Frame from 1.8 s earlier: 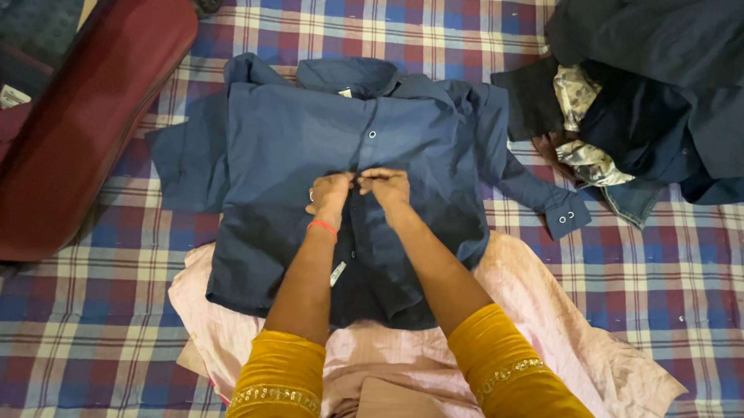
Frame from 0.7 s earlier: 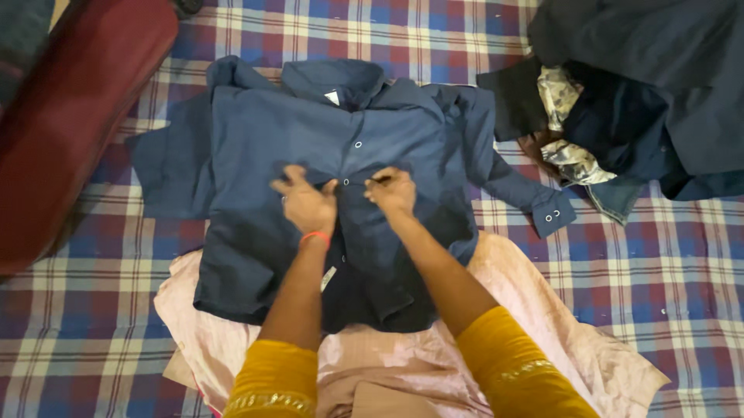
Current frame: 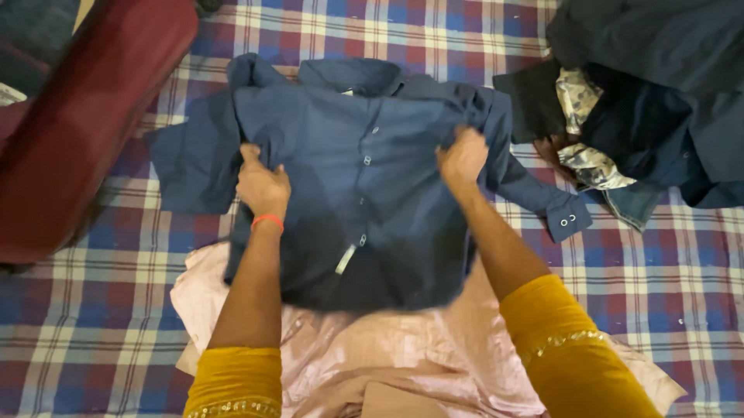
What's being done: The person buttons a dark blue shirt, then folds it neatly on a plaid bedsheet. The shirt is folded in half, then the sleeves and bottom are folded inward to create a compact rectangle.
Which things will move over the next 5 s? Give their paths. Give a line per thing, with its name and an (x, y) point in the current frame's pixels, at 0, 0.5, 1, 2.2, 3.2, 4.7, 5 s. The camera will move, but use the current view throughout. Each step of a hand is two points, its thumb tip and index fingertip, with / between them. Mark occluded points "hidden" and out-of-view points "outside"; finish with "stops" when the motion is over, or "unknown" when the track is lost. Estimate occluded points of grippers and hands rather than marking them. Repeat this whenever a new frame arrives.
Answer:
dark blue button-up shirt: (363, 186) (365, 162) (367, 169) (366, 173) (371, 177) stops
left hand: (281, 166)/(254, 148) (365, 213)/(361, 193) (350, 243)/(353, 219) (352, 210)/(355, 202) (372, 193)/(367, 198) (370, 194)/(357, 197) (371, 196)/(366, 196)
right hand: (439, 148)/(457, 131) (371, 181)/(388, 162) (404, 270)/(404, 223) (358, 200)/(373, 187) (381, 195)/(381, 193) stops

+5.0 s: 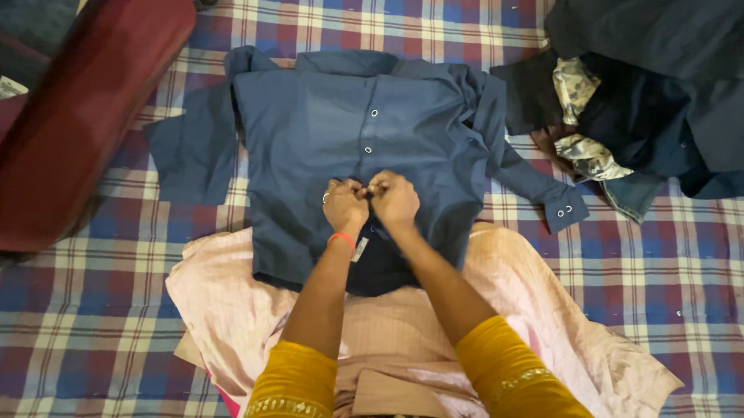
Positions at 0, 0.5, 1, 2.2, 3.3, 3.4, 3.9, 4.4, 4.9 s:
left hand: (364, 189)/(359, 188) (352, 198)/(349, 187) (365, 234)/(361, 236) (362, 227)/(362, 229) (365, 231)/(358, 228) (365, 233)/(348, 222) (359, 247)/(359, 187) (337, 195)/(329, 136) (312, 105)/(293, 70)
right hand: (376, 186)/(374, 182) (380, 201)/(379, 199) (378, 233)/(378, 228) (377, 230)/(371, 224) (369, 228)/(369, 228) (377, 224)/(380, 223) (381, 224)/(387, 203) (424, 163)/(452, 143) (422, 110)/(432, 82)

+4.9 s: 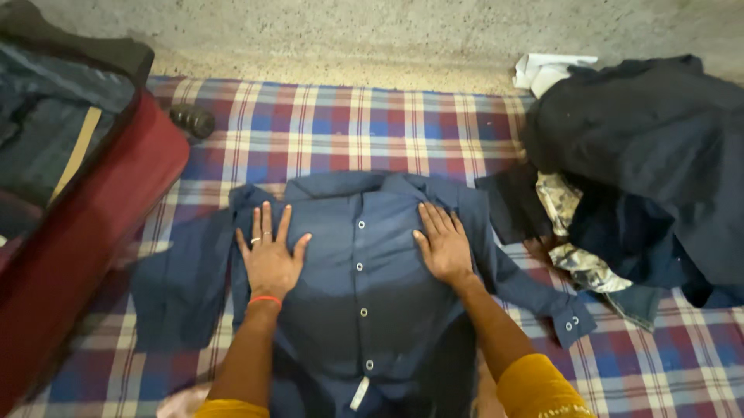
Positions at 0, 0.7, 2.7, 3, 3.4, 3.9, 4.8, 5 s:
dark blue button-up shirt: (362, 293) (355, 285) (619, 133) (575, 92) (428, 215) (375, 212) (358, 219) (358, 230)
left hand: (307, 235)/(288, 205) (286, 233)/(279, 188) (434, 48)/(428, 44) (310, 21)/(306, 28) (253, 190)/(253, 187) (160, 155)/(161, 155) (213, 336)/(197, 310) (248, 352)/(242, 307)
right hand: (416, 233)/(423, 205) (407, 212)/(408, 188) unknown

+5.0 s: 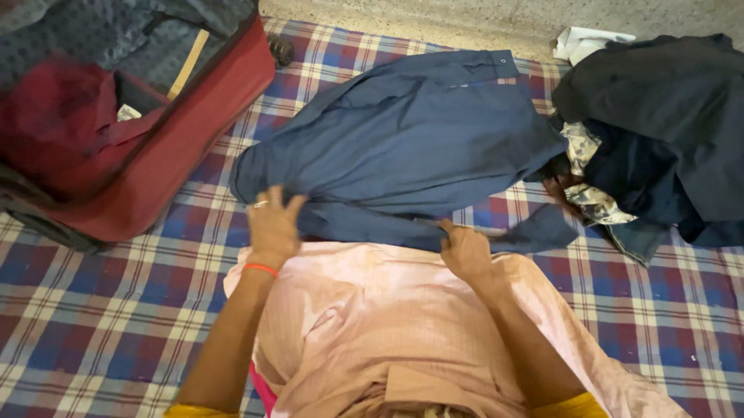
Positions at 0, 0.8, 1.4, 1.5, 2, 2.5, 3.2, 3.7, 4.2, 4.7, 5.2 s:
dark blue button-up shirt: (401, 153) (395, 149) (392, 157) (390, 151) (400, 152) (392, 141) (388, 146) (372, 140) (370, 139) (374, 156) (376, 155)
left hand: (303, 237)/(303, 200) (293, 221)/(300, 208) (277, 217)/(270, 217) (286, 216)/(266, 212) (295, 253)/(283, 217) (278, 227)/(264, 179) (287, 233)/(256, 172) (282, 230)/(257, 207) (257, 216)/(249, 198) (290, 239)/(288, 222) (334, 252)/(333, 236)
right hand: (443, 238)/(442, 222) (494, 205)/(487, 190) (435, 331)/(407, 329) (391, 273)/(374, 276) (287, 146)/(280, 119) (283, 112)/(277, 91) (306, 228)/(300, 209) (379, 324)/(372, 288) (362, 281)/(370, 278) (328, 394)/(326, 376) (355, 348)/(344, 346)

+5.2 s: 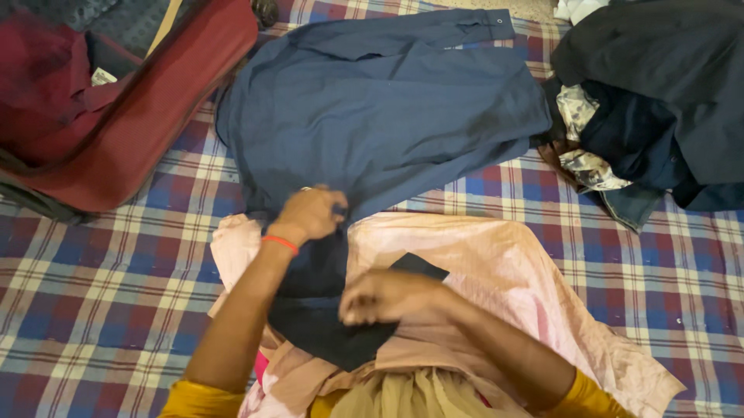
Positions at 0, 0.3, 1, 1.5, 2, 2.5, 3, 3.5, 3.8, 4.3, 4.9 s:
dark blue button-up shirt: (378, 122) (375, 122) (377, 129) (377, 126) (376, 129) (375, 130) (375, 132) (384, 135) stops
left hand: (336, 221)/(335, 206) (352, 236)/(347, 211) (341, 241)/(340, 232) (380, 222)/(384, 211) (394, 241)/(405, 218) (423, 253)/(449, 222) (423, 251)/(449, 225) (420, 243)/(433, 217) (414, 230)/(427, 222) (405, 234)/(405, 218) (345, 227)/(350, 217)
right hand: (359, 312)/(348, 311) (402, 203)/(391, 195) (429, 218)/(420, 209) (458, 207)/(452, 193) (474, 201)/(472, 195) (487, 156)/(497, 157) (492, 176)/(505, 154) (543, 196)/(549, 197) (546, 213)/(554, 209) (461, 214)/(463, 202) (416, 224)/(421, 215)

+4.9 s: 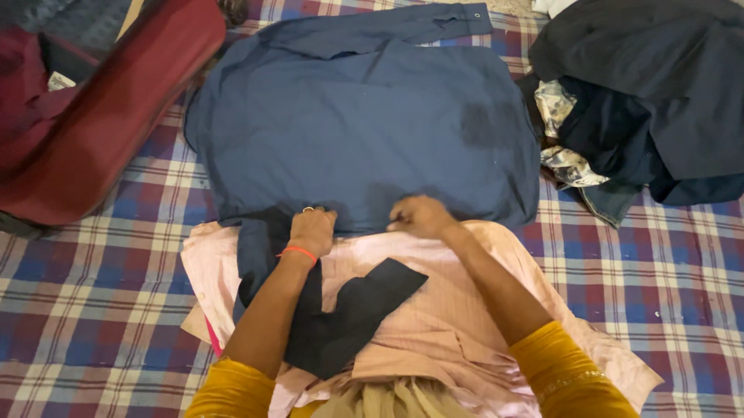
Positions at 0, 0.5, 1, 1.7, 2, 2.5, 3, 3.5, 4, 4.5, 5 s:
dark blue button-up shirt: (365, 139) (363, 141) (370, 144) (381, 144) (382, 137) (379, 144) (374, 140) (379, 150) (379, 139) (383, 143) (378, 139)
left hand: (326, 234)/(330, 223) (246, 215)/(239, 207) (262, 182)/(251, 170) (297, 143)/(279, 112) (309, 145)/(284, 124) (279, 237)/(268, 162) (257, 210)/(258, 165) (281, 185)/(269, 145) (287, 135)/(275, 103) (287, 125)/(262, 93) (270, 127)/(245, 108)
right hand: (398, 229)/(402, 220) (357, 238)/(356, 229) (336, 210)/(327, 207) (339, 126)/(344, 101) (325, 139)/(343, 114) (377, 168)/(400, 148) (333, 215)/(330, 210) (326, 157)/(331, 127) (288, 147)/(285, 117) (313, 102)/(327, 76) (358, 122)/(379, 100)

